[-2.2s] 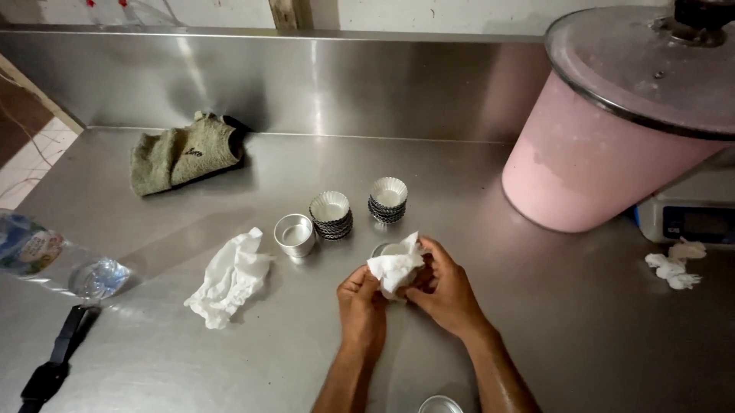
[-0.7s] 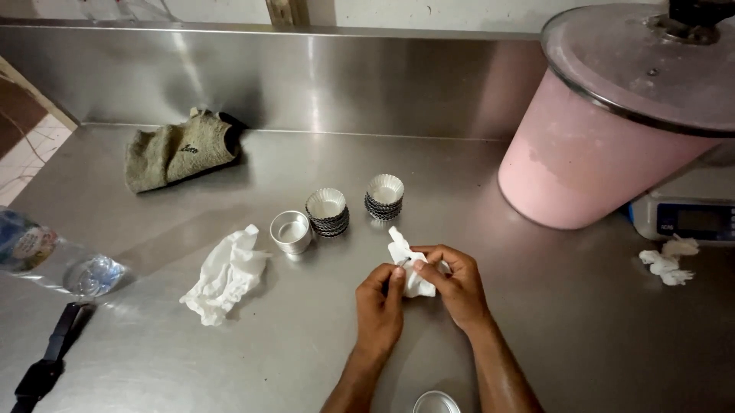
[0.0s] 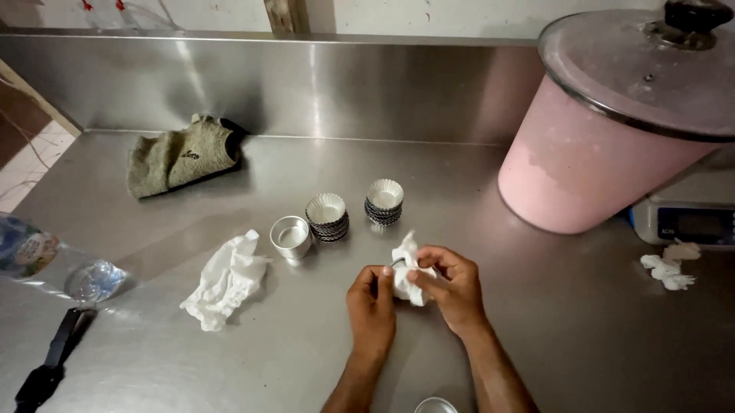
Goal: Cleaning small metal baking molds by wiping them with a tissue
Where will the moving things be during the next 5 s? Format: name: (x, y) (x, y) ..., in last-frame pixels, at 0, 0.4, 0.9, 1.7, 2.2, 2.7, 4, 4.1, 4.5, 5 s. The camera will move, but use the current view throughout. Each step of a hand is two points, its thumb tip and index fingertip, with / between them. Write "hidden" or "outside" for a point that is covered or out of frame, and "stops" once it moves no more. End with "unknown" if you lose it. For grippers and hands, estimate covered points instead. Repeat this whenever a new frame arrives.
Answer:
white wiping tissue: (409, 273) (409, 281) (409, 283) (411, 295) (418, 283) (421, 274) stops
small smooth metal mold: (402, 275) (401, 280) (402, 280) (404, 294) (413, 285) (416, 281) (410, 278) (408, 275) (399, 271) (408, 268)
left hand: (386, 269)/(394, 283) (388, 266)/(398, 284) (407, 275)/(402, 269) (396, 271)/(392, 294) (413, 281)/(413, 272) (416, 282)/(414, 267) (410, 284)/(401, 274) (407, 282)/(399, 273) (397, 279)/(388, 273) (397, 276)/(401, 272)
right hand: (408, 274)/(416, 257) (400, 285)/(407, 267) (410, 274)/(417, 273) (410, 274)/(413, 278) (421, 262)/(425, 261) (429, 257)/(437, 252) (425, 268)/(431, 254) (413, 277)/(420, 255) (392, 304)/(405, 253) (404, 287)/(416, 259)

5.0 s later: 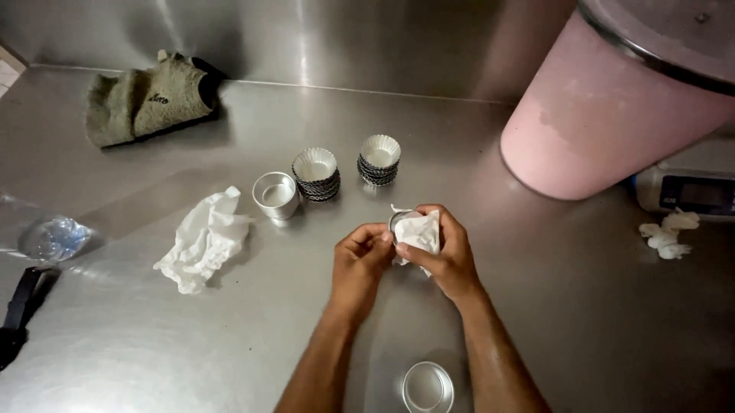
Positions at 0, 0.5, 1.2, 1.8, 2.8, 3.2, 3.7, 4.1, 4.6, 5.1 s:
white wiping tissue: (419, 234) (432, 226) (440, 220) (444, 223) (424, 233) (430, 229) (419, 225) (408, 224) (416, 237) (414, 235)
small smooth metal mold: (404, 228) (421, 215) (427, 209) (431, 210) (395, 222) (392, 221) (378, 223) (378, 226) (401, 236) (402, 236)
small smooth metal mold: (427, 388) (434, 396) (423, 362) (428, 370) (425, 346) stops
left hand: (392, 236)/(396, 233) (447, 412)/(437, 354) (438, 387)/(420, 332) (442, 374)/(429, 335) (374, 216)/(387, 215) (374, 216)/(386, 208) (366, 210)/(385, 208) (369, 212)/(390, 207) (410, 226)/(412, 231) (397, 220)/(401, 232)
right hand: (399, 248)/(413, 219) (421, 227)/(434, 215) (427, 218)/(437, 209) (429, 222)/(439, 210) (415, 230)/(420, 223) (407, 233)/(414, 214) (431, 227)/(417, 216) (409, 240)/(416, 208) (411, 235)/(412, 220) (412, 237)/(418, 230)

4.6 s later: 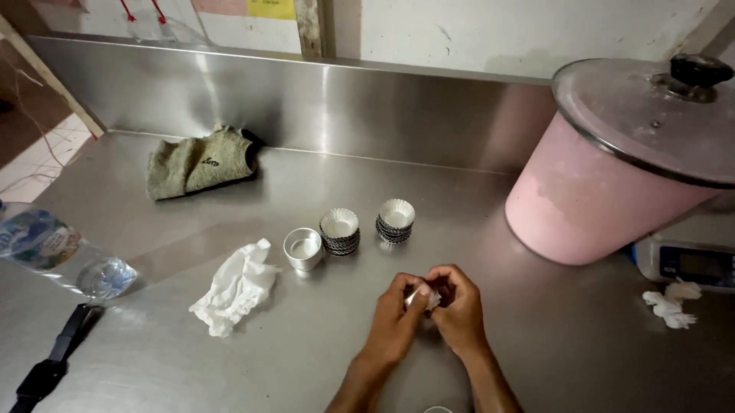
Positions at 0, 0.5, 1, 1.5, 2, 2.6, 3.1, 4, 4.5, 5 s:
white wiping tissue: (430, 298) (428, 296) (405, 304) (415, 308) (426, 311) (429, 303) hidden hidden (437, 277) (436, 277)
small smooth metal mold: (417, 297) (417, 297) (401, 293) (421, 294) (424, 301) (427, 298) (425, 299) (422, 287) (364, 266) (290, 237)
left hand: (425, 288)/(426, 292) (413, 281)/(416, 293) (389, 274)/(398, 282) (417, 283)/(416, 289) (417, 283)/(419, 306) (421, 280)/(427, 300) (431, 288)/(434, 293) (433, 305)/(420, 271) (376, 269)/(363, 252) (301, 251)/(271, 240)
right hand: (425, 296)/(427, 282) (425, 298)/(432, 291) (409, 318)/(400, 312) (422, 295)/(438, 301) (424, 293)/(429, 290) (418, 283)/(415, 288) (435, 305)/(423, 282) (433, 281)/(415, 274) (448, 270)/(439, 268) (447, 268)/(438, 269)

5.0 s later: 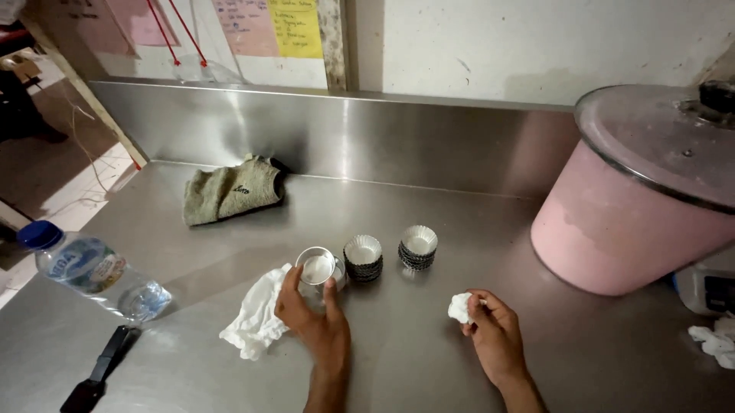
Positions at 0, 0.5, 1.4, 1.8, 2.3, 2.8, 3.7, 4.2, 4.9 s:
white wiping tissue: (461, 307) (460, 308) (459, 307) (459, 306) (459, 308) (473, 331) (453, 331) (473, 328) (470, 319)
small smooth metal mold: hidden hidden hidden outside outside (413, 315) (420, 321) (411, 322) (411, 321)
small smooth metal mold: hidden hidden hidden hidden hidden (423, 321) (428, 321) (463, 295) (446, 304)
left hand: (326, 281)/(297, 270) (337, 281)/(310, 270) (370, 320)/(360, 303) outside outside/(468, 410) (398, 308)/(408, 307) (410, 310)/(421, 311) (392, 303)/(416, 303) (393, 305)/(417, 304)
right hand: (472, 299)/(462, 300) (472, 299)/(462, 300) (470, 298)/(461, 300) (469, 297)/(459, 300) (468, 298)/(458, 300) (463, 323)/(462, 311) (423, 328)/(423, 301) (488, 292)/(469, 291) (435, 316)/(451, 295)

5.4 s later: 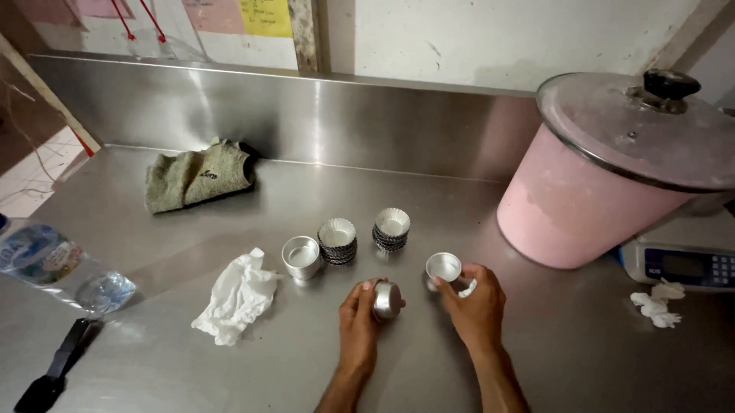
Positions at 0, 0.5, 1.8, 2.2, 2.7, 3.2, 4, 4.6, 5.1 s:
white wiping tissue: (467, 288) (461, 296) (420, 295) (420, 289) (407, 297) (406, 302) (410, 300) hidden hidden
small smooth metal mold: (386, 299) (387, 301) (387, 311) (387, 310) (385, 309) (390, 313) (396, 304) (395, 304) (401, 303)
small smooth metal mold: (443, 270) (444, 271) (446, 250) stops
left hand: (370, 283)/(387, 285) (369, 282)/(389, 284) (382, 306)/(385, 293) (381, 299)/(386, 291) (379, 294)/(392, 285) (373, 297)/(395, 287) (409, 305)/(396, 286) (394, 300)/(397, 291) (387, 295)/(394, 288)
right hand: (435, 282)/(461, 271) (433, 280)/(454, 311) (414, 307)/(415, 282) (418, 292)/(431, 272) (408, 303)/(415, 291) (407, 306)/(419, 300) (402, 311)/(410, 302) (399, 308)/(405, 298) (405, 305)/(409, 293)

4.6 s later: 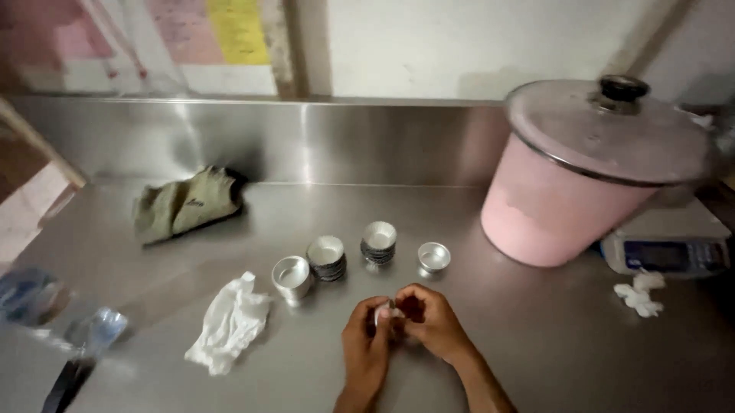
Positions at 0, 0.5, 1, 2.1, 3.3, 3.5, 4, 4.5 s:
white wiping tissue: hidden hidden hidden (406, 320) (412, 311) (411, 312) (417, 308) (422, 307)
small smooth metal mold: (386, 314) (392, 313) (390, 318) (398, 327) (402, 325) (397, 323) (400, 319) (404, 312)
left hand: (384, 310)/(387, 301) (378, 306)/(384, 298) (381, 308)/(389, 308) (393, 306)/(393, 330) (398, 312)/(398, 337) (391, 310)/(399, 336) (398, 318)/(403, 341) (408, 320)/(402, 334)
right hand: (390, 318)/(396, 308) (396, 314)/(399, 303) (388, 313)/(394, 309) (388, 310)/(391, 321) (403, 313)/(406, 322) (400, 311)/(393, 297) (407, 312)/(406, 317) (408, 313)/(416, 323)

